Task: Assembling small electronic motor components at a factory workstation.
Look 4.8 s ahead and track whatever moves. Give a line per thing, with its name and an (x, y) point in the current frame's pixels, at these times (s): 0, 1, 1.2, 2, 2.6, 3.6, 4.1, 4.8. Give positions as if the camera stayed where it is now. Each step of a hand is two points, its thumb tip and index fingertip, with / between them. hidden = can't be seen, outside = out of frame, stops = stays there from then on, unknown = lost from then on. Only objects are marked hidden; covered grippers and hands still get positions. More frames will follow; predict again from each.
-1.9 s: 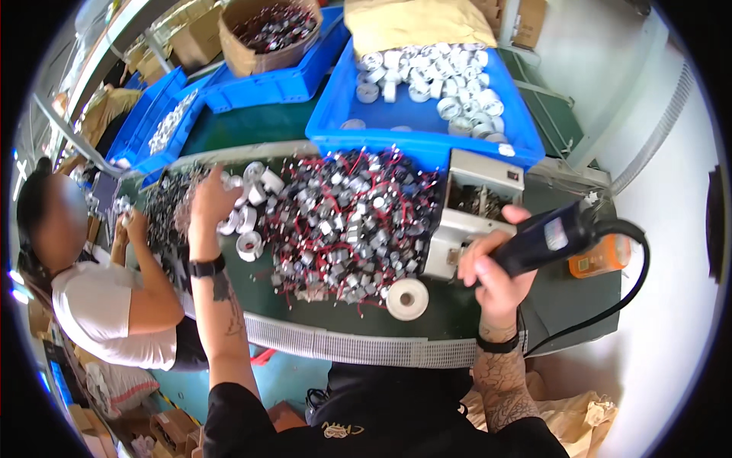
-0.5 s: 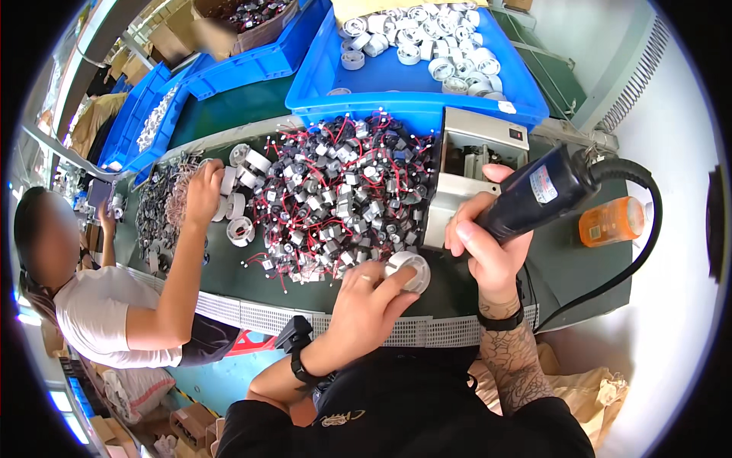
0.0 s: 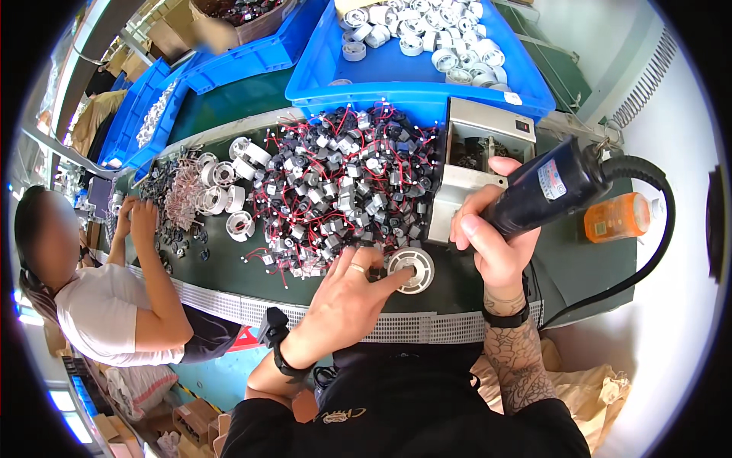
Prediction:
black electric screwdriver: (542, 190) (573, 194) (596, 217) (577, 199) (545, 243) (588, 253) (571, 223) (533, 217)
left hand: (388, 291)/(406, 268) (409, 283)/(400, 266) (411, 284)/(407, 268) (413, 267)/(399, 264) (411, 265)/(406, 232) (394, 263)/(396, 254) (242, 110)/(235, 102) (451, 48)/(442, 43)
right hand: (468, 216)/(492, 154) (486, 214)/(515, 151) (504, 220)/(541, 161) (485, 215)/(517, 160) (434, 280)/(467, 181) (508, 289)/(545, 172) (486, 246)/(521, 178) (466, 238)/(494, 181)

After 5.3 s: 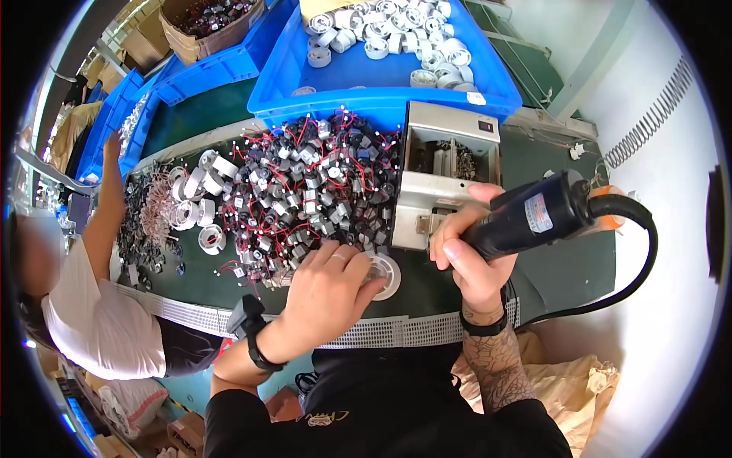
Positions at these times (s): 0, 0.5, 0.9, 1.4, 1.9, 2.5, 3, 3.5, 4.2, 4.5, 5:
black electric screwdriver: (526, 219) (525, 214) (526, 213) (566, 217) (549, 216) (522, 252) (480, 258) (551, 268) (510, 225) (498, 218) (564, 216)
white round plastic housing: hidden hidden hidden hidden hidden hidden hidden hidden (423, 77) (441, 76) (390, 262)
small motor with red wires: hidden hidden (347, 229) (342, 226) (376, 276) (376, 274) (376, 276) (362, 272) hidden hidden hidden
left hand: (381, 281)/(358, 278) (377, 305)/(368, 263) (358, 247)/(361, 225) (354, 228)/(346, 222) (376, 268)/(370, 263) (378, 273)/(372, 258) (379, 274)/(374, 260) (346, 262)/(339, 258) (395, 78)/(388, 58) (424, 89)/(425, 81) (386, 265)/(402, 215)
right hand: (443, 245)/(473, 184) (441, 240)/(468, 180) (443, 240)/(469, 181) (474, 222)/(510, 166) (458, 223)/(495, 171) (399, 287)/(433, 188) (374, 288)/(388, 224) (471, 303)/(506, 180) (434, 253)/(460, 190) (429, 243)/(455, 187) (485, 237)/(510, 177)

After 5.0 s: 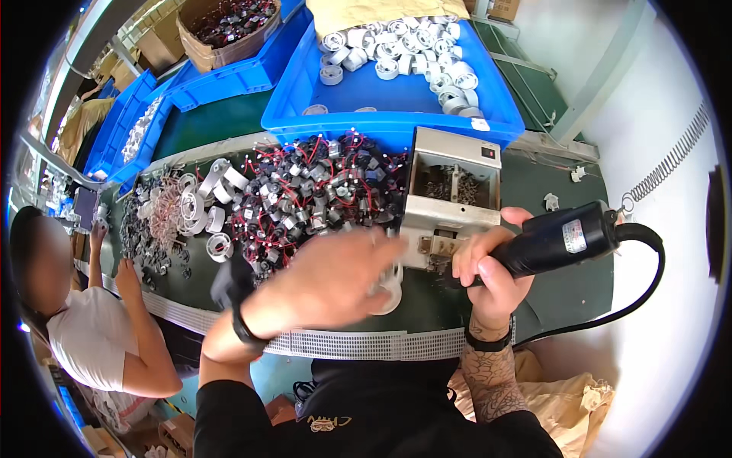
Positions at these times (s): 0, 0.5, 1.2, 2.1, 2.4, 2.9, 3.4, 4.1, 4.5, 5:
black electric screwdriver: (555, 240) (536, 239) (530, 235) (552, 244) (543, 243) (545, 234) (545, 241) (487, 281) (466, 286) (518, 299)
white round plastic housing: (389, 281) (376, 294) (376, 294) (378, 293) (380, 293) (380, 293) (380, 293) (379, 293) (377, 294) (372, 296)
small motor with red wires: hidden hidden (275, 177) (373, 285) (374, 288) (374, 289) (375, 289) (377, 291) (377, 292) (371, 296)
left hand: (385, 283)/(402, 236) (344, 262)/(318, 250) (274, 167)/(272, 163) (379, 284)/(377, 270) (375, 290)/(371, 273) (378, 289)/(372, 273) (380, 290)/(374, 272) (381, 290)/(374, 274) (380, 292)/(375, 275) (361, 288)/(361, 279)
right hand: (479, 260)/(505, 202) (462, 260)/(486, 204) (457, 257)/(481, 206) (468, 248)/(509, 195) (459, 247)/(497, 196) (464, 242)/(502, 187) (469, 243)/(507, 188) (389, 305)/(424, 217) (373, 306)/(395, 237) (432, 321)/(470, 221)

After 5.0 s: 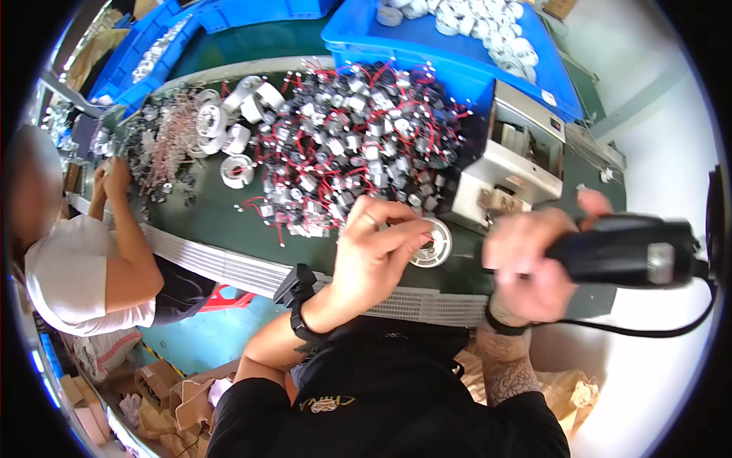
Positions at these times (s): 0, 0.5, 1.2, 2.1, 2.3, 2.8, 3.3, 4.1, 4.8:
black electric screwdriver: (618, 252) (587, 231) (561, 212) (572, 212) (574, 212) (576, 209) (617, 216) (610, 225) (574, 229)
white round plastic housing: (428, 242) (216, 90) hidden hidden hidden hidden hidden hidden hidden
white round plastic housing: hidden hidden (512, 64) (439, 241) (436, 241) (436, 241) (436, 241) (434, 243) (428, 243)
small motor with red wires: hidden hidden hidden hidden hidden (374, 77) (431, 232) (431, 239) (427, 239)
left hand: (412, 232)/(418, 221) (222, 75)/(213, 71) (510, 60)/(508, 53) (427, 232)/(409, 233) (411, 211)/(393, 216) (377, 69)/(369, 65) (426, 220)/(442, 213) (433, 238)/(451, 222) (434, 240)/(451, 215)
right hand: (531, 268)/(578, 173) (511, 234)/(552, 178) (499, 218)/(535, 171) (505, 220)/(535, 171) (507, 220)/(536, 172) (509, 216)/(542, 170) (549, 208)/(582, 162) (533, 223)/(567, 159) (459, 244)/(507, 164)

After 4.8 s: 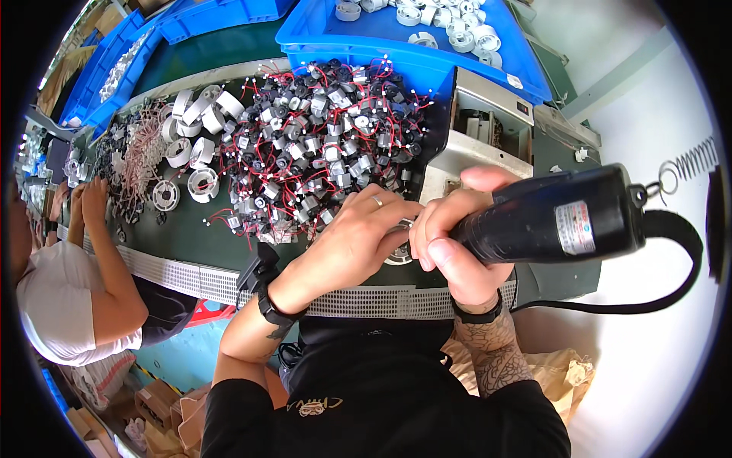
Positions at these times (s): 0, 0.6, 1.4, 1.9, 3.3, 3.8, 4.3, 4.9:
black electric screwdriver: (549, 219) (536, 228) (542, 205) (535, 187) (546, 187) (543, 188) (577, 188) (589, 207)
white round plastic housing: (422, 41) (422, 41) (422, 41) (422, 41) (422, 41) (422, 41) (422, 41) (385, 239)
small motor with red wires: hidden hidden hidden hidden hidden (356, 90) (406, 231) (393, 234)
left hand: (404, 237)/(419, 210) (397, 236)/(404, 223) (367, 6)/outside (409, 50)/(409, 48) (410, 260)/(413, 207) (350, 94)/(356, 79) (405, 215)/(409, 210) (389, 231)/(407, 186)
right hand: (426, 243)/(470, 155) (415, 256)/(458, 163) (470, 221)/(501, 163) (470, 204)/(498, 152) (471, 203)/(498, 152) (471, 205)/(499, 155) (505, 199)/(533, 149) (513, 194)/(552, 150)

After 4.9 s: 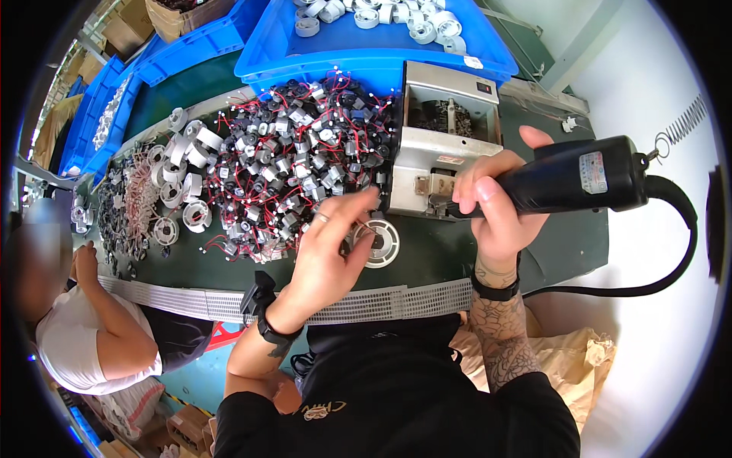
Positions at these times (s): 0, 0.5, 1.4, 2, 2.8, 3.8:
black electric screwdriver: (566, 179) (558, 179) (487, 227) (541, 172) (510, 173) (527, 172)
white round plastic housing: (376, 243) (378, 241) (374, 242) (177, 143) hidden hidden
white round plastic housing: hidden hidden hidden hidden (450, 33) (379, 241)
left hand: (366, 236)/(372, 190) (375, 238)/(360, 184) (376, 240)/(375, 215) (170, 134)/(168, 133) (440, 27)/(445, 21) (392, 253)/(389, 209)
right hand: (477, 180)/(516, 125) (461, 204)/(495, 119) (373, 251)/(383, 182) (455, 205)/(486, 136) (439, 209)/(458, 147) (455, 205)/(472, 143)

